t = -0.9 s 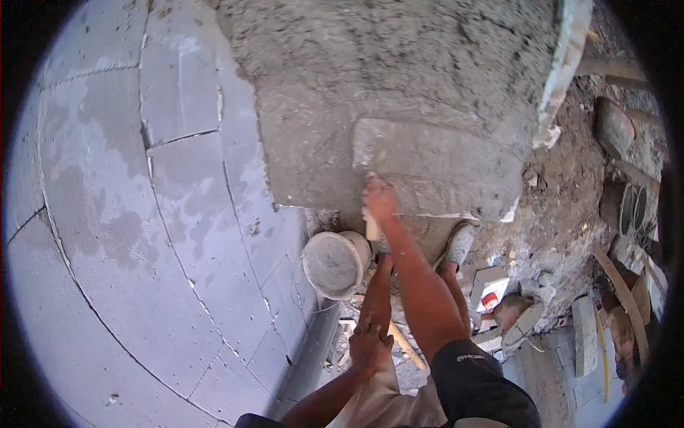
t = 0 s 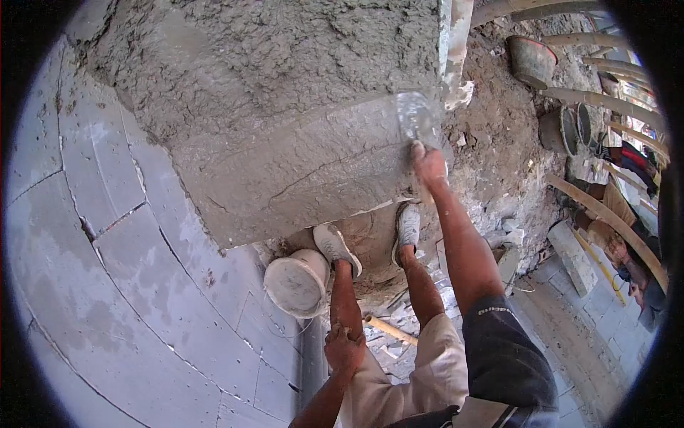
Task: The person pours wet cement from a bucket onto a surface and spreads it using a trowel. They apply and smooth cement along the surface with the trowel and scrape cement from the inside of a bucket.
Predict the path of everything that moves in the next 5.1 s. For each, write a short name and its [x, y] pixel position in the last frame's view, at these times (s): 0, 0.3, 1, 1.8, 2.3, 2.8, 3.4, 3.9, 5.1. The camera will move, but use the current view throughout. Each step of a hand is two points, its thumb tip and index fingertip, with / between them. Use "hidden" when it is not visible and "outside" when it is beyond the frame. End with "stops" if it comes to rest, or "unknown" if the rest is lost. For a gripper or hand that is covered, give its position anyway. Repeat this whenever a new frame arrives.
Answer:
metal trowel with wooden handle: [416, 126] [357, 172] [473, 139] [459, 146] [460, 189] [370, 204] [406, 187] [446, 179] [292, 189]
left hand: [361, 337]/[347, 329] [375, 335]/[361, 329] [395, 329]/[381, 327] [394, 328]/[379, 324] [380, 334]/[367, 328] [368, 337]/[354, 331] [362, 337]/[347, 331] [357, 339]/[343, 330] [354, 337]/[340, 330]
right hand: [410, 143]/[416, 150] [374, 187]/[380, 194] [473, 155]/[470, 162] [465, 162]/[459, 176] [457, 207]/[460, 209] [378, 226]/[380, 233] [407, 212]/[403, 224] [442, 199]/[435, 210] [300, 225]/[307, 217]

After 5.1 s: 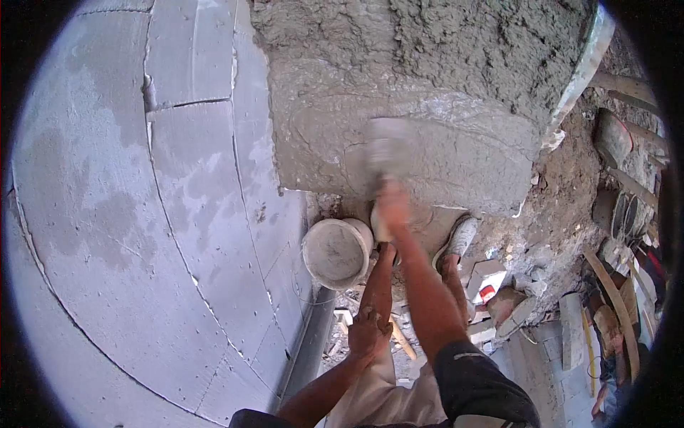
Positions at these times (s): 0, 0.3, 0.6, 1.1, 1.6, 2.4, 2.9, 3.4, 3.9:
metal trowel with wooden handle: [387, 155] [360, 173] [524, 169] [497, 144] [509, 288] [495, 291] [476, 290] [466, 322] [496, 297]
wooden plastering float: [359, 333] [359, 333] [359, 333] [359, 333] [359, 333] [359, 333] [354, 329] [369, 345] [485, 321]
left hand: [390, 326]/[377, 314] [388, 325]/[377, 315] [384, 325]/[373, 315] [392, 325]/[382, 317] [502, 301]/[488, 302] [493, 303]/[481, 297] [461, 309]/[459, 305] [450, 339]/[447, 335] [481, 325]/[468, 325]
right hand: [381, 194]/[388, 189] [355, 184]/[367, 196] [511, 179]/[507, 189] [479, 189]/[480, 180] [499, 315]/[494, 310] [402, 372]/[392, 366] [335, 313]/[333, 314] [360, 340]/[351, 338] [487, 338]/[486, 336]

